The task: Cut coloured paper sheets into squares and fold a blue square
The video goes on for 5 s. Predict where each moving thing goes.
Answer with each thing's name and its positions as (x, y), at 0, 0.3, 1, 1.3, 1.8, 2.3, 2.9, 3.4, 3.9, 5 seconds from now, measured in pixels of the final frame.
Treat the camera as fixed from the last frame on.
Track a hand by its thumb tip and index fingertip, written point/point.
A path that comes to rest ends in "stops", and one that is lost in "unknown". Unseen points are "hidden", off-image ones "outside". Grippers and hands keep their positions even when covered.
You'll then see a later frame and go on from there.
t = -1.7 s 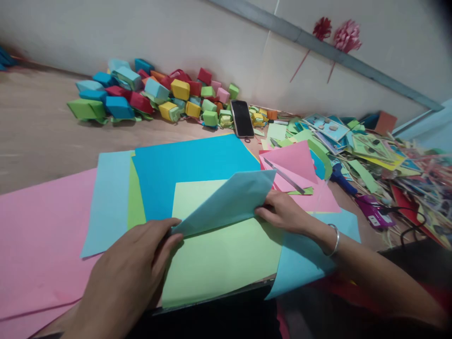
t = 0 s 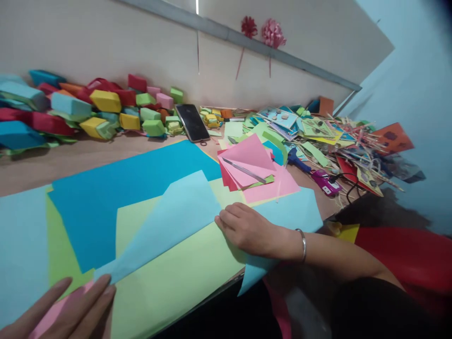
light blue folded paper sheet: (177, 217) (184, 208) (180, 210) (180, 210) (163, 213) (143, 216) (135, 224) (120, 228) (109, 235) (105, 236)
silver craft knife: (244, 170) (244, 170) (244, 170) (252, 192) (246, 203) (216, 245) (218, 261) (213, 270) (211, 266) (203, 256)
right hand: (223, 224)/(224, 228) (226, 225)/(224, 227) (266, 176)/(257, 176) (263, 198)/(259, 194) (260, 205)/(253, 204) (247, 237)/(232, 240) (250, 254)/(229, 259) (247, 264)/(224, 267) (243, 262)/(221, 261) (228, 256)/(208, 256)

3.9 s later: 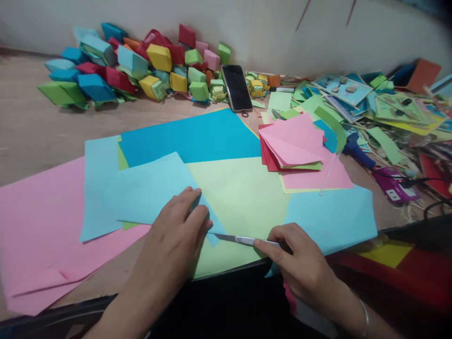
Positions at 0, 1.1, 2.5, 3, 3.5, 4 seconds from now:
silver craft knife: (244, 241) (235, 230) (212, 209) (206, 199) (198, 187) (190, 172)
left hand: (206, 218)/(206, 214) (203, 216)/(198, 189) (201, 216)/(194, 185) stops
right hand: (278, 248)/(255, 241) (263, 238)/(243, 231) (238, 221)/(222, 210) (231, 210)/(217, 203) (220, 200)/(209, 190) (206, 182)/(201, 177)

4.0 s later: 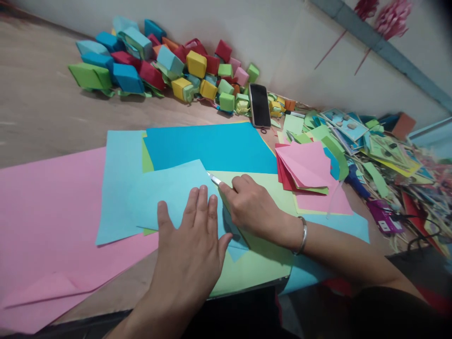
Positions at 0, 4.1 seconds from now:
light blue folded paper sheet: (178, 191) (221, 216)
silver craft knife: (217, 181) (229, 158)
right hand: (229, 193)/(221, 186) (256, 207)/(263, 213)

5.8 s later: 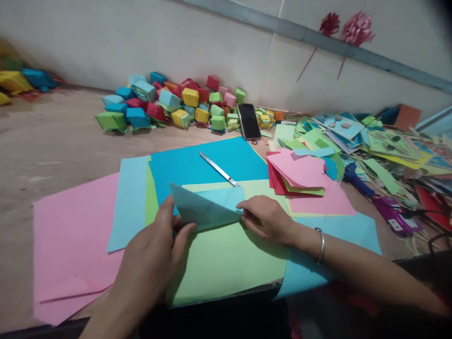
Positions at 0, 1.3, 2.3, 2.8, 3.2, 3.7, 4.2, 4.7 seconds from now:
light blue folded paper sheet: (206, 207) (212, 203) (221, 198) (221, 197) (226, 202) stops
silver craft knife: (219, 169) (219, 169) (218, 158) (280, 167) (269, 192) (261, 199) (255, 204) (257, 205)
right hand: (244, 213)/(238, 211) (239, 220)/(238, 223) (224, 170)/(224, 169) (275, 169)/(271, 168) (271, 193)/(265, 189) (273, 195)/(269, 202) (267, 204)/(263, 203) (265, 205)/(262, 202)

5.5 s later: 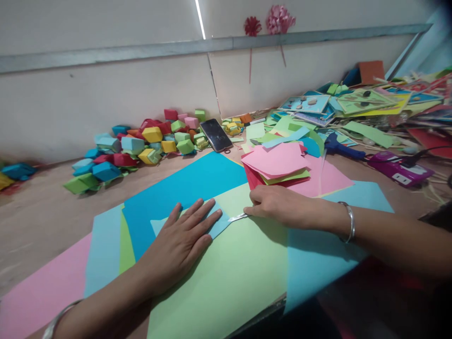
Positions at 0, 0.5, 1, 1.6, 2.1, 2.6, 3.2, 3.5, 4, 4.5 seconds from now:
light blue folded paper sheet: (210, 221) (212, 221) (212, 220) (213, 221) (213, 220) (214, 220) (213, 220) (205, 221) (214, 212) (215, 212)
silver craft knife: (240, 217) (240, 218) (239, 219) (237, 222) (234, 224) (234, 226) (221, 237) (222, 237) (231, 218) (220, 232)
left hand: (210, 236)/(222, 212) (210, 236)/(223, 213) (210, 236)/(223, 212) (210, 236)/(223, 213) (210, 236)/(224, 213) (210, 237)/(224, 214) (210, 236)/(224, 213) (197, 233)/(214, 227) (207, 247)/(225, 219) (207, 246)/(225, 219)
right hand: (246, 210)/(259, 214) (251, 210)/(261, 215) (248, 213)/(257, 218) (242, 217)/(249, 220) (238, 221)/(246, 222) (242, 223)/(247, 223) (231, 238)/(239, 241) (231, 236)/(237, 236) (239, 216)/(246, 216) (231, 230)/(238, 232)

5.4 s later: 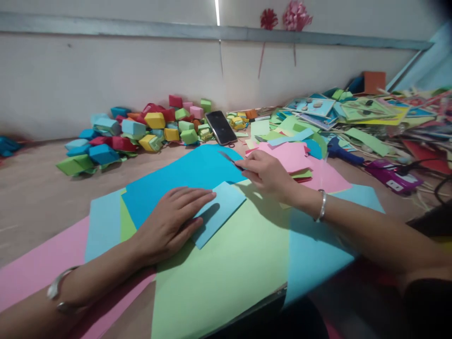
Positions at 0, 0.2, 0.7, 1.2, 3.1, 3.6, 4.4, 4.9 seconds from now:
light blue folded paper sheet: (215, 209) (216, 214) (203, 222) (215, 189) (179, 157) (218, 185) (209, 188) (224, 228)
silver craft knife: (233, 161) (242, 160) (247, 163) stops
light blue triangular paper offcut: hidden hidden hidden hidden (287, 94) (324, 124) stops
left hand: (202, 219)/(219, 199) (196, 212)/(213, 195) (179, 231)/(188, 238) (186, 202)/(185, 184) (184, 190)/(171, 177) (189, 199)/(188, 187) (185, 191)/(179, 183) (197, 237)/(220, 231)
right hand: (243, 169)/(233, 168) (243, 170)/(234, 174) (228, 174)/(224, 188) (234, 185)/(237, 179) (292, 108)/(292, 116) (235, 167)/(230, 152) (237, 186)/(237, 178) (236, 197)/(221, 193)

